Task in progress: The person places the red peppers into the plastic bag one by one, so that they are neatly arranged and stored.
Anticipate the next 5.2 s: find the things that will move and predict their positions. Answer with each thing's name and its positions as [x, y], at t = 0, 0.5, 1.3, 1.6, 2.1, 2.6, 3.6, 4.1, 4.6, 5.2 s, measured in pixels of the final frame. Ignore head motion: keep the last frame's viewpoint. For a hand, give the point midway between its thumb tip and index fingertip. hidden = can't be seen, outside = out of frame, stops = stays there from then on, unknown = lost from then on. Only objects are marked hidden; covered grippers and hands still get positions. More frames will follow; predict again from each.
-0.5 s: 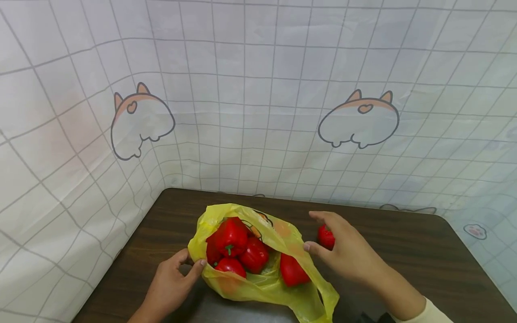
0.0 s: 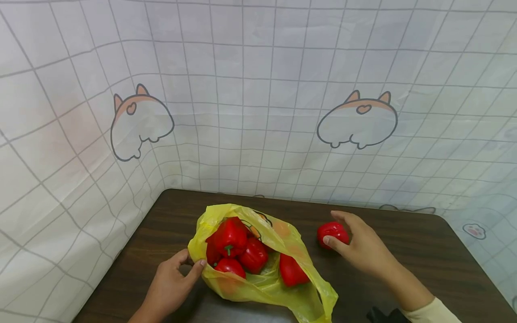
red bell pepper: [333, 235] [333, 235] [332, 233] [331, 234] [332, 234] [334, 235] [328, 239] [308, 244] [286, 254] [268, 263]
right hand: [325, 224] [329, 225] [328, 228] [327, 229] [327, 229] [328, 231] [321, 234] [303, 240] [282, 249] [269, 252]

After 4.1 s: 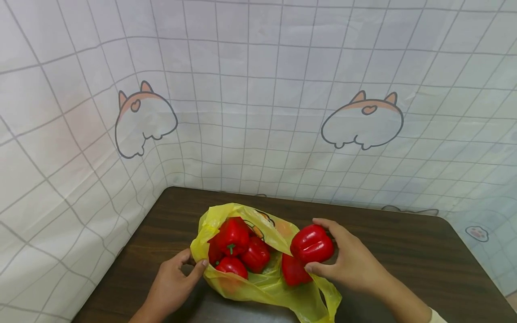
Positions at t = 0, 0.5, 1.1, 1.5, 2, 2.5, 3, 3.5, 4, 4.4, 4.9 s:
red bell pepper: [312, 245] [289, 255] [271, 263] [275, 306] [275, 306] [275, 306] [275, 306] [274, 306] [273, 307] [267, 287] [267, 276]
yellow plastic bag: [263, 260] [263, 260] [259, 261] [254, 258] [255, 257] [254, 257] [254, 256] [253, 256] [254, 256] stops
right hand: [306, 241] [284, 249] [271, 252] [277, 250] [291, 257] [300, 264] [267, 292] [263, 300] [259, 304] [260, 279] [263, 268]

